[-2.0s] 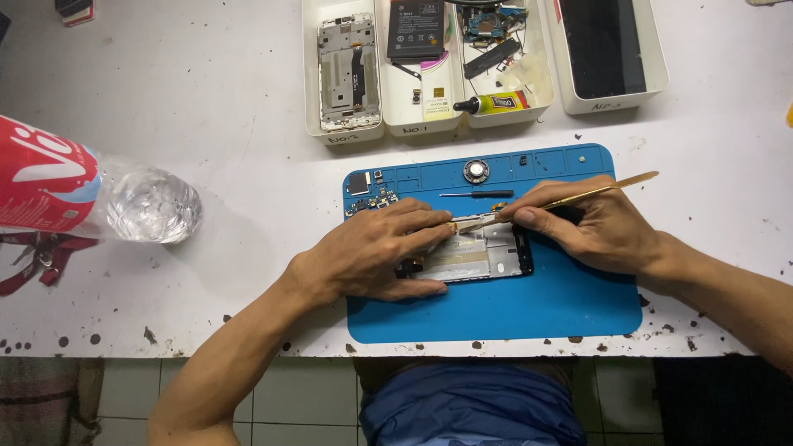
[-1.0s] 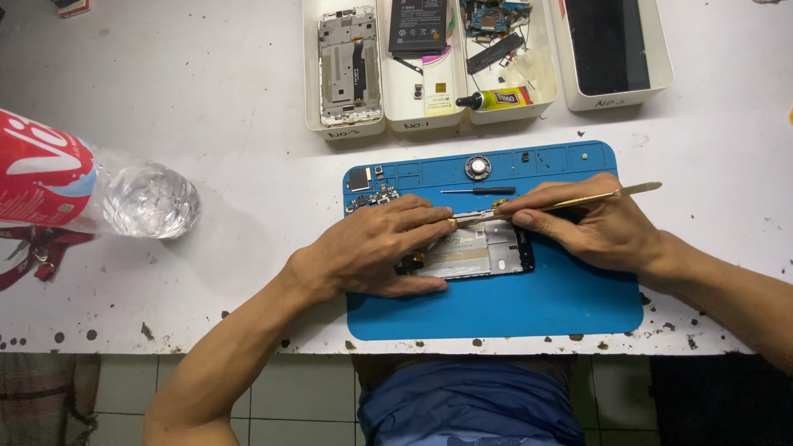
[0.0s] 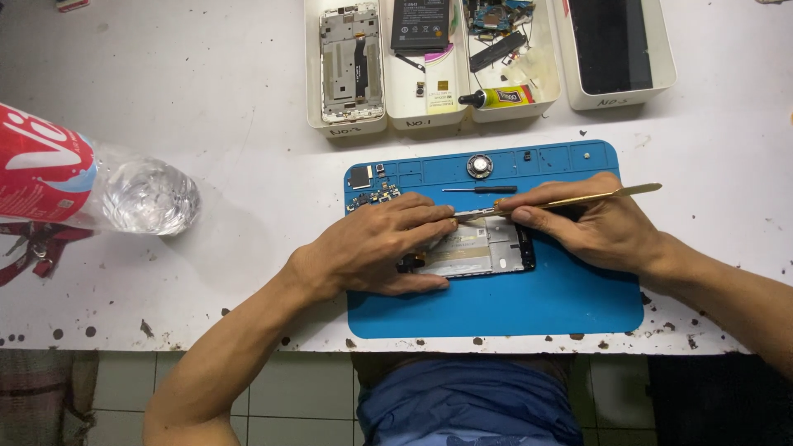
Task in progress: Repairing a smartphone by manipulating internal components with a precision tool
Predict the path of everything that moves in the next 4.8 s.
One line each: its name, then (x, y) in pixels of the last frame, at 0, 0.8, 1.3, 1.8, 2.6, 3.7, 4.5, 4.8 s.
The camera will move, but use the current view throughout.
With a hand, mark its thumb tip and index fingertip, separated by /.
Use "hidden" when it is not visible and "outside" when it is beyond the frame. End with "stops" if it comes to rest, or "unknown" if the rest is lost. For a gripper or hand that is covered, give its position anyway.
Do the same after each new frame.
gold metal pry tool: (560, 203) (560, 196) (559, 201) (558, 205) (560, 212) (561, 213) (559, 223) (565, 210)
right hand: (518, 219)/(500, 203) (520, 213)/(503, 202) (517, 217)/(501, 203) (517, 221)/(503, 207) (521, 232)/(499, 212) (522, 231)/(501, 215) (521, 242)/(503, 218) (522, 223)/(507, 212)

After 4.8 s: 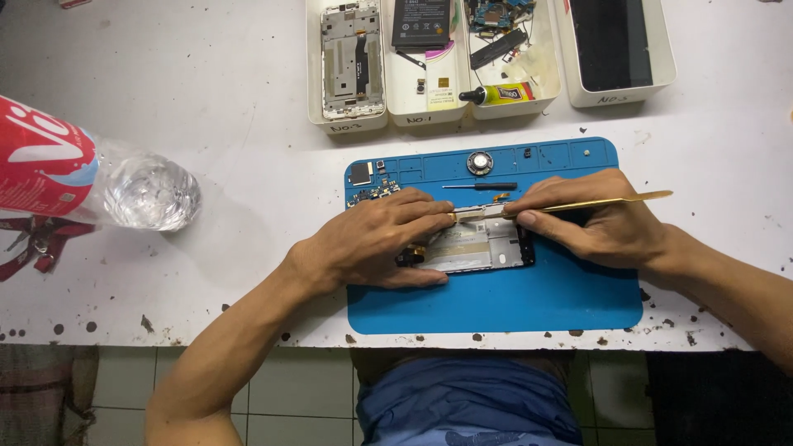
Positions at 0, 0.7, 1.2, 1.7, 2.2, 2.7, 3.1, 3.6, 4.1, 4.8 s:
gold metal pry tool: (565, 207) (559, 207) (559, 211) (556, 200) (556, 206) (556, 200) (554, 191) (557, 190) (554, 198) (556, 207)
right hand: (522, 220)/(507, 209) (519, 220)/(499, 205) (518, 225)/(498, 208) (516, 212)/(498, 200) (515, 219)/(495, 205) (519, 214)/(495, 194) (517, 194)/(499, 197) (519, 203)/(499, 201) (517, 209)/(498, 203) (515, 225)/(498, 208)

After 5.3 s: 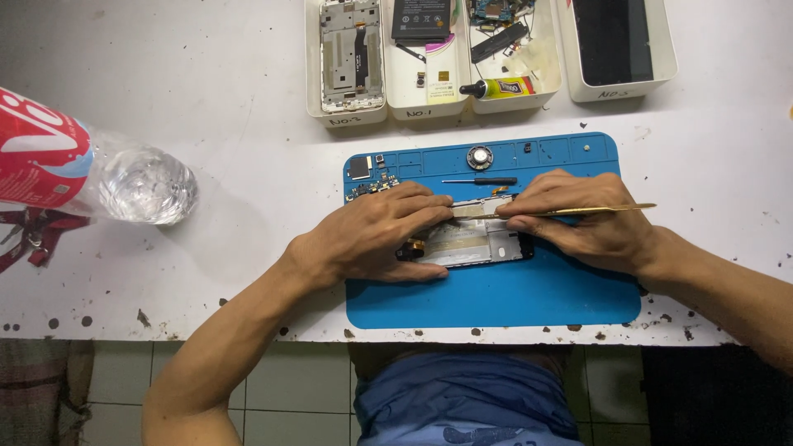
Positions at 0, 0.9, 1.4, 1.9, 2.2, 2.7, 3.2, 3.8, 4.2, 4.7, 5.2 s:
gold metal pry tool: (555, 212) (556, 206) (556, 207) (553, 199) (553, 206) (560, 192) (557, 198) (558, 194) (556, 199) stops
right hand: (515, 232)/(502, 207) (520, 226)/(501, 206) (517, 226)/(500, 207) (513, 214)/(497, 201) (516, 224)/(500, 206) (521, 206)/(507, 193) (516, 209)/(502, 199) (520, 206)/(504, 197) (516, 216)/(503, 205) (510, 216)/(495, 203) (510, 222)/(497, 203)

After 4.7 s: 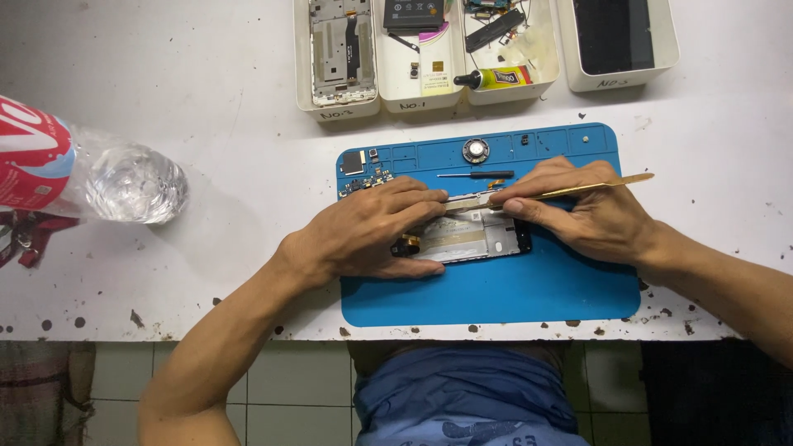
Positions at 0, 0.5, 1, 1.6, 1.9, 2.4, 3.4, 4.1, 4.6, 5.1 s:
gold metal pry tool: (551, 195) (552, 197) (551, 191) (550, 202) (548, 197) (549, 173) (545, 181) (555, 206) (554, 186) (551, 181)
left hand: (441, 272)/(445, 209) (439, 272)/(449, 207) (440, 271)/(442, 213) (441, 271)/(437, 216) (435, 225)/(437, 210) (426, 211)/(428, 209) (415, 223)/(423, 218) (429, 218)/(439, 205) (421, 217)/(430, 215) (419, 218)/(430, 215)
right hand: (507, 210)/(492, 197) (507, 217)/(494, 197) (505, 208)/(492, 194) (509, 218)/(491, 199) (506, 212)/(490, 196) (502, 193)/(499, 182) (497, 190)/(488, 185) (505, 207)/(496, 203) (505, 189)/(498, 192) (505, 194)/(497, 190)

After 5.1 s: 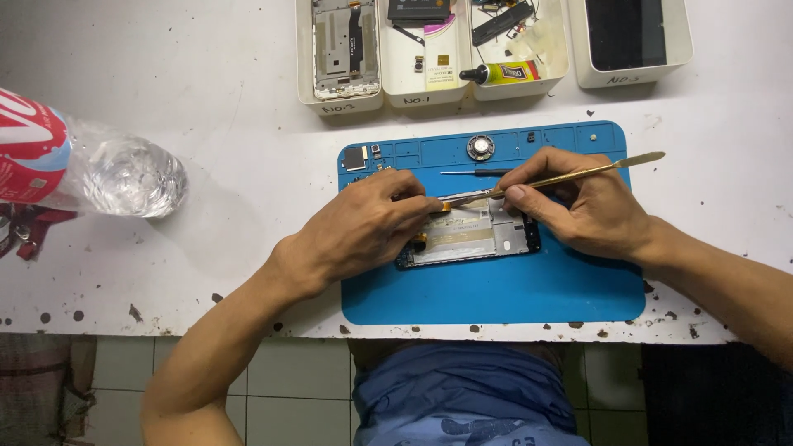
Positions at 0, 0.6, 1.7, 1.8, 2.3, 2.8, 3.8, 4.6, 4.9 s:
right hand: (510, 192)/(502, 188) (511, 195)/(499, 192) (510, 191)/(492, 188) (512, 188)/(493, 187) (511, 185)/(494, 187) (510, 194)/(490, 188) (508, 192)/(488, 186) stops

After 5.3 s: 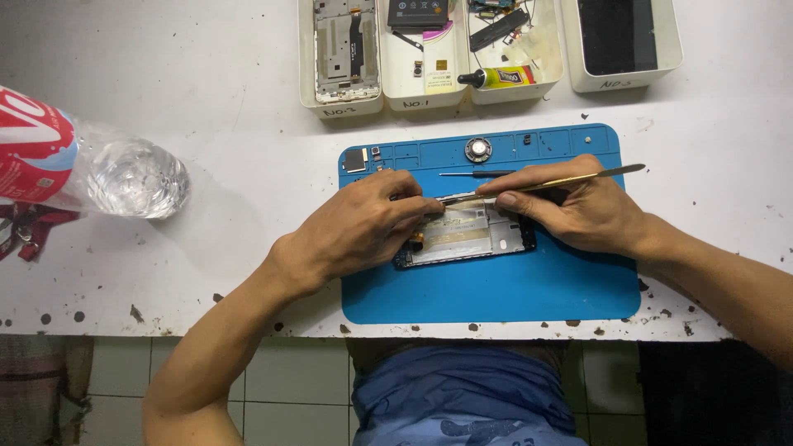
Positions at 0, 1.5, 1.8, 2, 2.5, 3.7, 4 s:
left hand: (418, 219)/(439, 208) (415, 218)/(432, 208) (416, 218)/(433, 209) (417, 218)/(434, 208) (416, 217)/(431, 210) (410, 210)/(422, 209) (414, 211)/(422, 202)

